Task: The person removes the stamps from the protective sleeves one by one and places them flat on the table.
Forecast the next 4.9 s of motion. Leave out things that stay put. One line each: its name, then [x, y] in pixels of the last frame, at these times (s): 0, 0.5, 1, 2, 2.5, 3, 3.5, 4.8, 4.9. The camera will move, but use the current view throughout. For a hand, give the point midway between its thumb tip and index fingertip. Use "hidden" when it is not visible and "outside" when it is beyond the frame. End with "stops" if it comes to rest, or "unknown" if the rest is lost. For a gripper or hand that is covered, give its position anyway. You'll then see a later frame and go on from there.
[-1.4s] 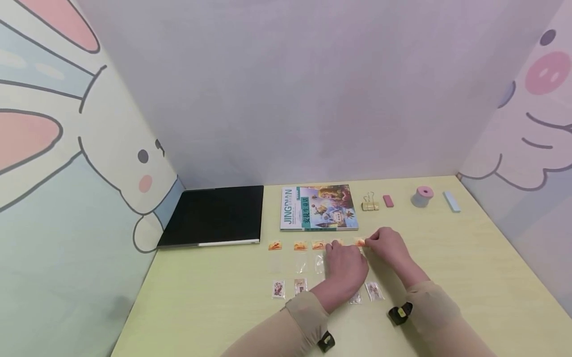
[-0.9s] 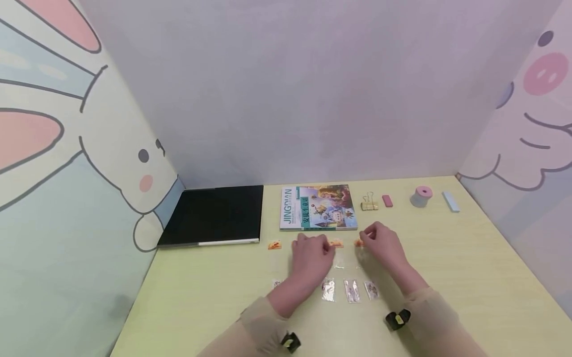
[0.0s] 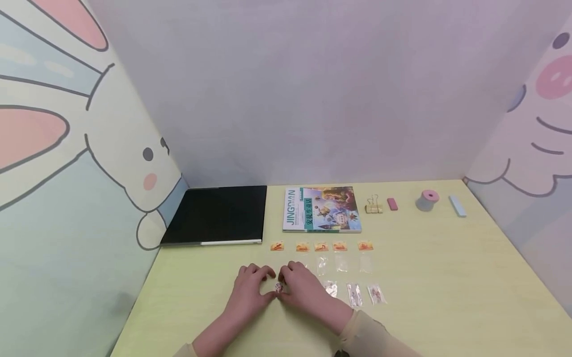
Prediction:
right hand: [279, 293] [279, 292] [279, 290] [280, 288] [273, 287] [272, 283] [280, 284] [286, 290] [286, 289]

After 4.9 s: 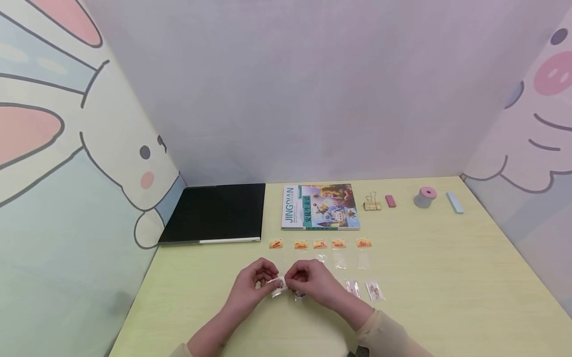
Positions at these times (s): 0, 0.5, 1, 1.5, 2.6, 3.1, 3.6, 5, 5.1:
white stamp with red figure: [279, 286] [282, 282] [287, 268] [273, 291] stops
clear plastic sleeve: [277, 289] [280, 287] [273, 296] [276, 315] stops
clear plastic sleeve: [299, 297] [299, 297] [299, 297] [299, 297] [299, 297] [304, 286] stops
left hand: [278, 281] [279, 287] [266, 300] [268, 320] [280, 297] [299, 289] [300, 293] [304, 283] [303, 286]
right hand: [285, 287] [284, 286] [290, 273] [278, 296] [300, 281] [305, 289] [307, 292] [310, 280] [311, 281]

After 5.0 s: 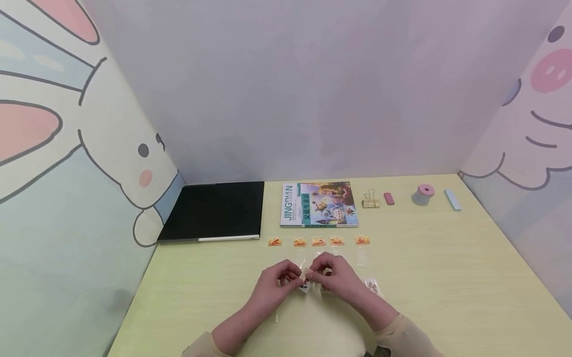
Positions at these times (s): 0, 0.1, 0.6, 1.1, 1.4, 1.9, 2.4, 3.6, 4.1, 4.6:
stamp with purple and orange picture: [305, 283] [305, 283] [307, 282] [316, 259] [305, 272] [301, 285] [302, 286] hidden hidden hidden
clear plastic sleeve: [305, 285] [305, 285] [306, 285] [300, 289] [302, 306] [303, 310] [304, 312] stops
left hand: [302, 280] [302, 283] [302, 290] [297, 298] [299, 315] [295, 325] [300, 311] [329, 290] [328, 286] [322, 276]
right hand: [309, 278] [309, 278] [311, 276] [322, 257] [313, 280] [313, 294] [317, 284] [335, 287] [335, 281] [332, 275]

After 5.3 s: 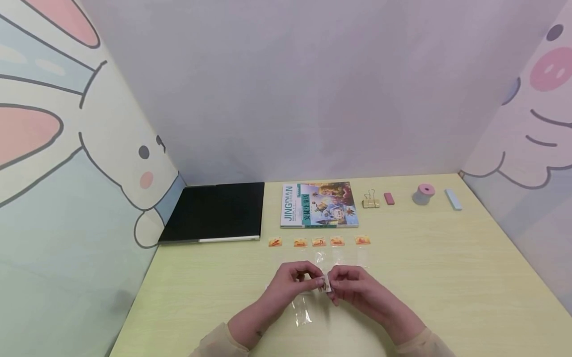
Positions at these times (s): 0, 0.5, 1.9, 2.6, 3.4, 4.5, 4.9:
white stamp with dark figure: [325, 284] [325, 287] [336, 271] [323, 283] [326, 285] hidden hidden
clear plastic sleeve: [326, 285] [325, 288] [322, 285] [331, 313] stops
left hand: [324, 281] [324, 285] [321, 292] [325, 319] [323, 318] [356, 292] [354, 280]
right hand: [333, 290] [336, 295] [339, 275] [332, 293] [336, 288] [359, 286] [359, 279]

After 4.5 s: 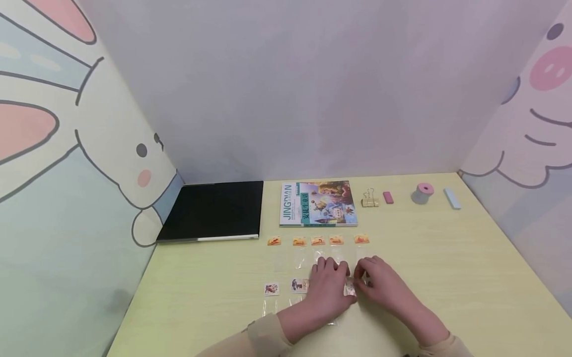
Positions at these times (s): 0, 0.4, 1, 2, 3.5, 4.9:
clear plastic sleeve: [349, 288] [351, 276] [345, 284] [343, 284] [355, 314] [357, 315]
left hand: [355, 291] [354, 279] [343, 286] [343, 287] [352, 323] [366, 291]
right hand: [358, 285] [358, 278] [351, 286] [349, 287] [357, 288] [371, 281]

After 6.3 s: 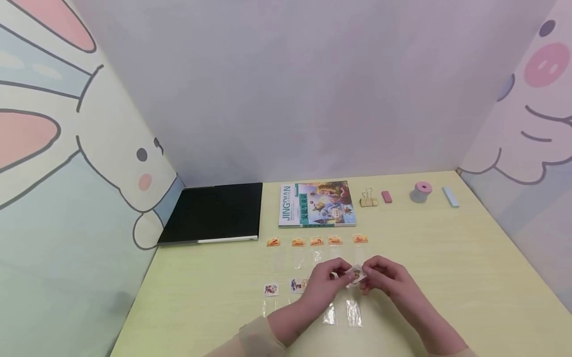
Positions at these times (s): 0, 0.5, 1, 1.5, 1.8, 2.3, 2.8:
white stamp with reddish-brown picture: [357, 276] [351, 278] [351, 281] [350, 279] [347, 276] [360, 274] [383, 263]
clear plastic sleeve: [357, 277] [351, 278] [351, 281] [350, 278] [345, 275] [354, 277] [379, 309]
left hand: [358, 277] [352, 280] [352, 283] [351, 280] [349, 276] [355, 283] [382, 319]
right hand: [367, 275] [360, 281] [361, 285] [362, 280] [358, 277] [365, 278] [388, 266]

